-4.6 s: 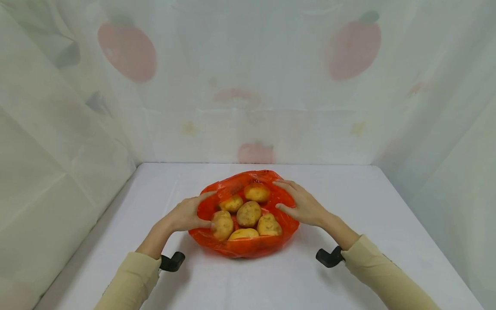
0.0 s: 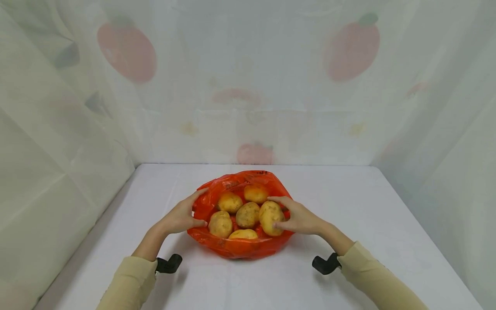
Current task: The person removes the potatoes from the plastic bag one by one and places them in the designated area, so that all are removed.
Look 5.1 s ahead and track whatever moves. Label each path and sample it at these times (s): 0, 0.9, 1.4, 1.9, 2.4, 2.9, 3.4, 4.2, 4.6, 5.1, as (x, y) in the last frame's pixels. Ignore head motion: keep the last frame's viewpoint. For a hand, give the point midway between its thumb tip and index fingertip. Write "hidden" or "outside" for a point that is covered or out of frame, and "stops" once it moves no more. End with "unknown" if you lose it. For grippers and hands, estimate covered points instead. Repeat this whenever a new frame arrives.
yellow potato with dark spots: (271, 218) (289, 198) (298, 192) (304, 186) (307, 188) (307, 190) (305, 193) stops
right hand: (265, 213) (284, 194) (294, 186) (300, 181) (303, 182) (303, 184) (301, 186) stops

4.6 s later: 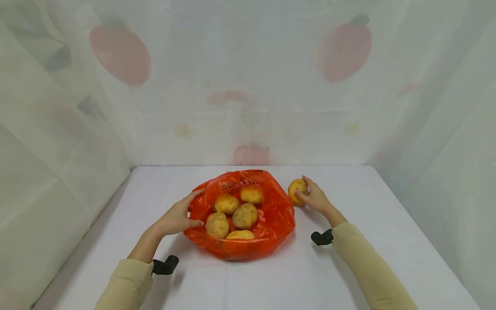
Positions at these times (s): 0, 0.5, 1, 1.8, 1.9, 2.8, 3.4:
right hand: (295, 184) (295, 185) (296, 185) (301, 181) (302, 181) (288, 184) (271, 190)

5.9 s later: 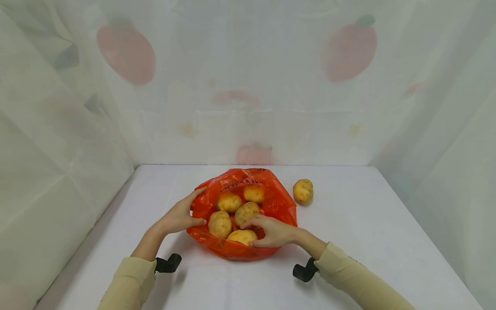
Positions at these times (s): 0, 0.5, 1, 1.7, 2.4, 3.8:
oblong yellow potato: (242, 238) (242, 238) (241, 240) (242, 240) (246, 235) (267, 211)
right hand: (240, 238) (238, 240) (235, 242) (235, 242) (241, 235) (264, 212)

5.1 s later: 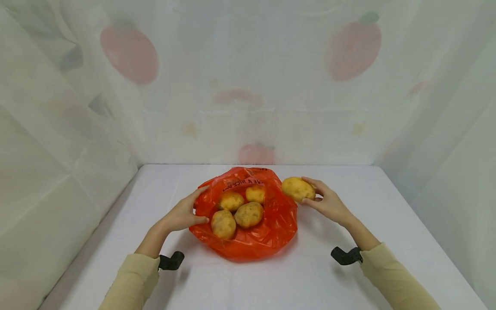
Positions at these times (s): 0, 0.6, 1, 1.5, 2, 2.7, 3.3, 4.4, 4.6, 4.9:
oblong yellow potato: (298, 189) (308, 187) (317, 184) (325, 184) (331, 187) (329, 193) stops
right hand: (297, 191) (307, 188) (316, 185) (325, 182) (330, 185) (329, 192) (328, 193) (329, 192) stops

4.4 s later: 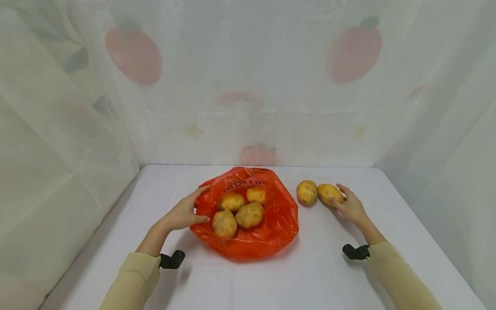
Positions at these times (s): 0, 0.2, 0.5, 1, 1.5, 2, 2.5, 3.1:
right hand: (330, 193) (331, 192) (331, 189) (323, 184) (309, 186) (290, 190) (273, 195) (258, 197)

